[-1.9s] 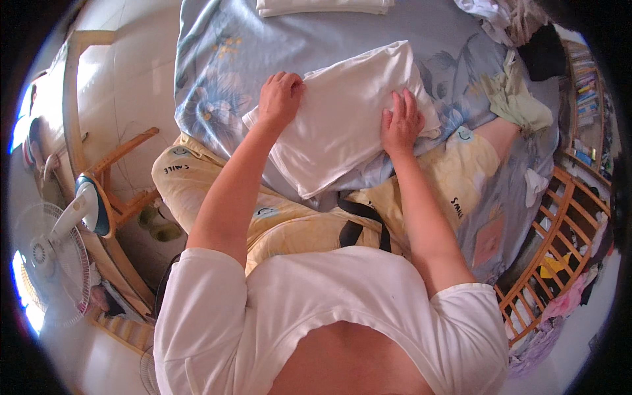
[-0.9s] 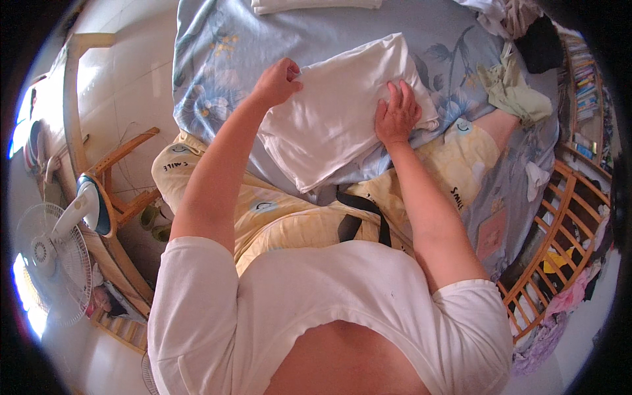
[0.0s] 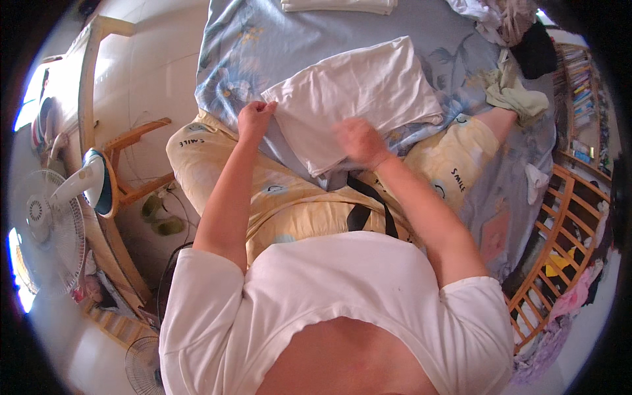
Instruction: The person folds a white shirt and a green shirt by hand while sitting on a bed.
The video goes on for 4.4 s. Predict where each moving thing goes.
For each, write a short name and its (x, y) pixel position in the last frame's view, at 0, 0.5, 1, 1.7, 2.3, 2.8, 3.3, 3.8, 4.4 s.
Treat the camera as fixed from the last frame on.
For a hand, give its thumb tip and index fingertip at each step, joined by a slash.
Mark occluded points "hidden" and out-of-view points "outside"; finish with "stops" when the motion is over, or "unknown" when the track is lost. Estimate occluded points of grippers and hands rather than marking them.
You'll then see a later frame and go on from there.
white shirt: (348, 99) (349, 100) (351, 102) (354, 101) (360, 100) (365, 104) (364, 108) (352, 102) (365, 106)
left hand: (274, 105)/(265, 109) (272, 97)/(270, 97) (265, 105)/(264, 90) (333, 93)/(335, 70) (389, 48)/(383, 41) (386, 44)/(379, 41) (401, 91)/(412, 75) (342, 60)/(339, 40) (401, 81)/(431, 68)
right hand: (343, 139)/(338, 127) (325, 176)/(324, 170) (326, 181)/(322, 178) (421, 104)/(422, 101) (429, 105)/(432, 104) (435, 115)/(435, 115) (400, 91)/(416, 76) (404, 94)/(421, 82) (430, 106)/(429, 96)

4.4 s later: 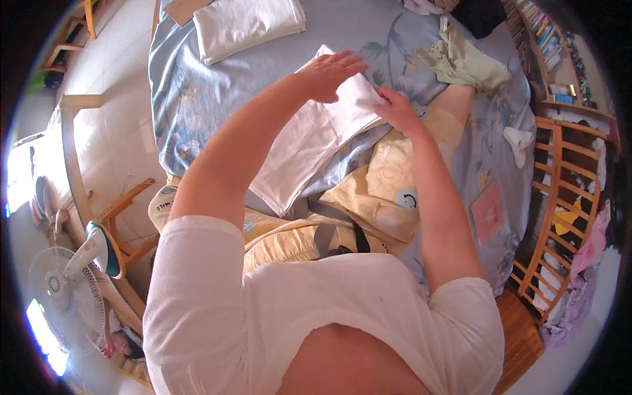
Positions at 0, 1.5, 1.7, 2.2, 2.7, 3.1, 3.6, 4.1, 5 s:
white shirt: (308, 130) (303, 138) (305, 130) (317, 115) (324, 109) (310, 109) (309, 111) (307, 111) (306, 106)
left hand: (336, 93)/(362, 69) (238, 180)/(244, 174) (249, 124)/(251, 113) (288, 74)/(283, 70) (321, 119)/(320, 112) (363, 118)/(355, 113) (360, 109)/(355, 105) (360, 110)/(356, 108) (367, 97)/(363, 95)
right hand: (372, 109)/(370, 97) (324, 205)/(319, 193) (342, 149)/(344, 137) (366, 108)/(378, 103) (381, 112)/(382, 111) (381, 117)/(379, 112) (370, 118)/(373, 107) (377, 105)/(372, 103) (367, 108)/(368, 103)

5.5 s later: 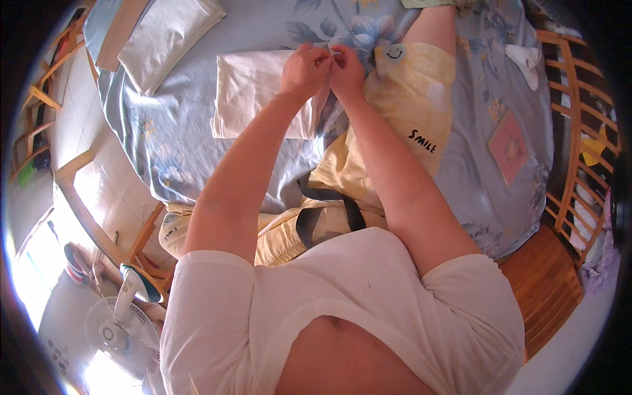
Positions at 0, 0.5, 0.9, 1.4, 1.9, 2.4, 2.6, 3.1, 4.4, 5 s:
left hand: (329, 62)/(326, 59) (320, 101)/(317, 96) (321, 112)/(321, 101) (317, 112)/(322, 104) (293, 100)/(279, 73) (276, 80)/(268, 56) (251, 77)/(239, 56) (228, 137)/(225, 135) (232, 117)/(227, 117) (231, 106)/(231, 105)
right hand: (330, 57)/(332, 53) (337, 57)/(341, 54) (342, 52)/(345, 58) (341, 57)/(344, 56) (303, 80)/(301, 67) (282, 85)/(278, 64) (285, 88)/(283, 63) (296, 92)/(290, 70) (327, 115)/(340, 114) (333, 115)/(339, 117)

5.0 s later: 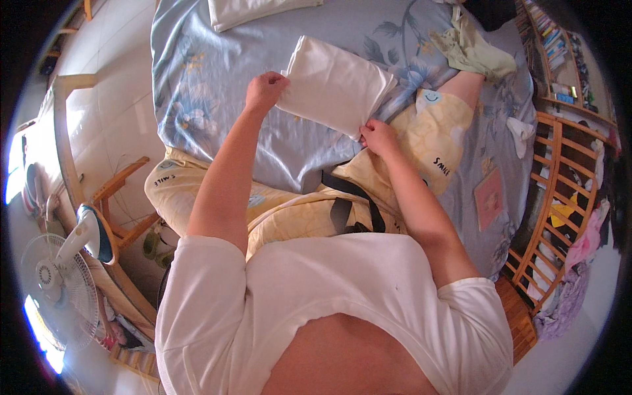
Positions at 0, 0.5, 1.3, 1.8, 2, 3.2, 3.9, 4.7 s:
white shirt: (333, 86) (330, 87) (336, 93) (334, 84) (330, 75) outside outside outside
left hand: (283, 81)/(280, 81) (285, 72)/(281, 74) (329, 68)/(322, 44) (289, 114)/(305, 95) (284, 90)/(293, 77) (217, 29)/(223, 19) (264, 152)/(269, 135) (289, 167)/(290, 158)
right hand: (361, 128)/(364, 133) (362, 130)/(362, 135) (361, 87)/(378, 70) (344, 130)/(341, 118) (369, 104)/(364, 88) outside (396, 88)/(396, 85) (436, 65)/(442, 60)

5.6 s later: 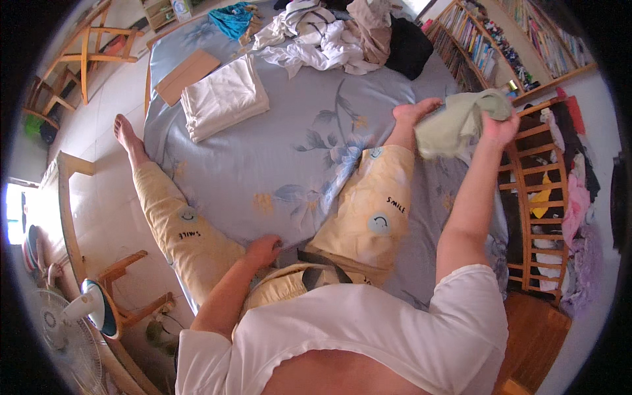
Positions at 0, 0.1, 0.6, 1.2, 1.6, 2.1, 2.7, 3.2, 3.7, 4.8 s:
light green shirt: (462, 122) (484, 131) (288, 312) (241, 254) (252, 249) (251, 250) (270, 236) (348, 243) (372, 335) (295, 191)
left hand: (279, 250)/(278, 241) (283, 248)/(283, 238) (284, 241)/(287, 242) (265, 269)/(255, 249) (264, 268)/(264, 257) (264, 273)/(264, 262) (261, 252)/(267, 238) (349, 308)/(365, 291) (363, 343)/(377, 321) (266, 204)/(273, 207)
right hand: (510, 110)/(509, 98) (538, 120)/(539, 105) (347, 309)/(319, 303) (395, 219)/(407, 207) (413, 219)/(419, 205) (415, 185)/(424, 174) (417, 177)/(422, 166) (281, 199)/(280, 190) (276, 224)/(292, 216) (322, 161)/(312, 153)

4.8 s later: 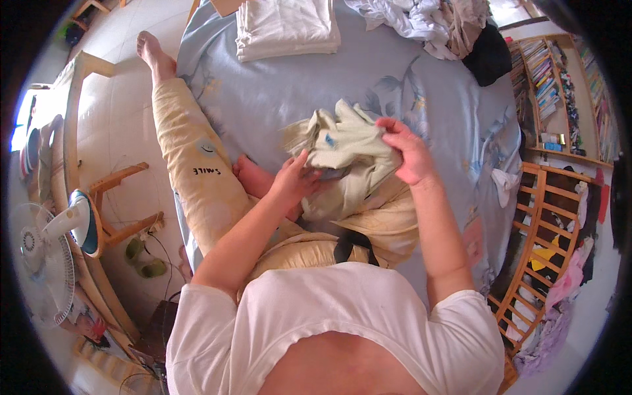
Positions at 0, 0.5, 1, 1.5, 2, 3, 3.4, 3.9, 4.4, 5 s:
light green shirt: (346, 153) (365, 68) (362, 120) (368, 112) (366, 116) (369, 121) (370, 118) (362, 130) (369, 169) (364, 171)
left hand: (302, 153)/(306, 157) (287, 106)/(289, 102) (287, 152)/(270, 141) (309, 146)/(297, 124) (320, 146)/(326, 141) (329, 161)/(334, 157) (328, 156)/(330, 146) (307, 189)/(312, 173) (328, 243)/(341, 237) (324, 240)/(337, 232)
right hand: (388, 134)/(379, 121) (467, 116)/(463, 99) (342, 124)/(334, 109) (321, 133)/(317, 128) (334, 156)/(339, 148) (342, 158)/(342, 148) (350, 149)/(356, 146) (367, 170)/(362, 167) (441, 184)/(441, 173) (308, 148)/(321, 142)

